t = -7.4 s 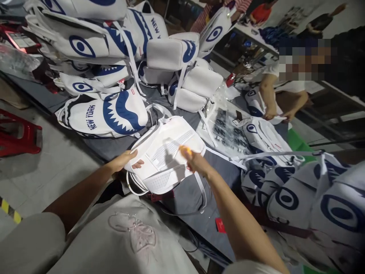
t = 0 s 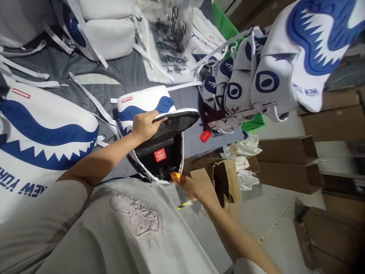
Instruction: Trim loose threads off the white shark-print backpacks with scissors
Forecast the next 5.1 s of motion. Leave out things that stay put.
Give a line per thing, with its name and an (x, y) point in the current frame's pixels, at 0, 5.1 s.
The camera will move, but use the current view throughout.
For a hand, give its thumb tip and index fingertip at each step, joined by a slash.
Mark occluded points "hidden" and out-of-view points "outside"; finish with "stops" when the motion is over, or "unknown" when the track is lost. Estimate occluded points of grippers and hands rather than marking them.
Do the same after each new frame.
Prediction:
white shark-print backpack: (153, 131) (159, 150)
orange air blow gun: (176, 178) (206, 161)
left hand: (167, 117)/(156, 121) (147, 160)/(131, 146)
right hand: (177, 175)/(180, 180) (206, 163)/(197, 156)

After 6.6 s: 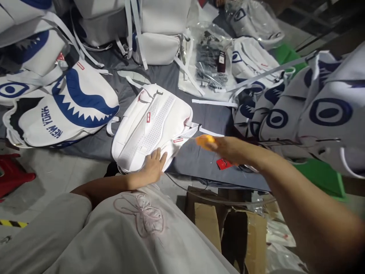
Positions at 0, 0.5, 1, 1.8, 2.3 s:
white shark-print backpack: (151, 129) (156, 129) (155, 130) (162, 124) (163, 124)
orange air blow gun: (206, 142) (217, 150) (172, 183) (174, 170) (174, 171)
left hand: (161, 172)/(167, 154) (168, 153)/(169, 143) (121, 141)/(126, 143) (136, 132)/(150, 142) (137, 128)/(150, 136)
right hand: (202, 144)/(206, 150) (215, 154)/(213, 149) (170, 185)/(169, 183) (170, 169)/(174, 169) (172, 172)/(175, 174)

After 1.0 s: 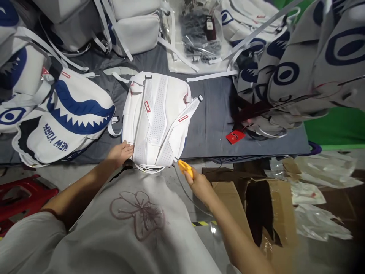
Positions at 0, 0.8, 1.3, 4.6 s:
white shark-print backpack: (156, 120) (162, 113) (162, 112) (158, 121)
orange air blow gun: (185, 168) (185, 155) (185, 156) hidden
left hand: (126, 139)/(130, 140) (137, 127)/(154, 134) (137, 123)/(153, 127) (168, 102)/(161, 107)
right hand: (184, 171)/(182, 169) (180, 155)/(184, 154) (183, 158)/(187, 159) unknown

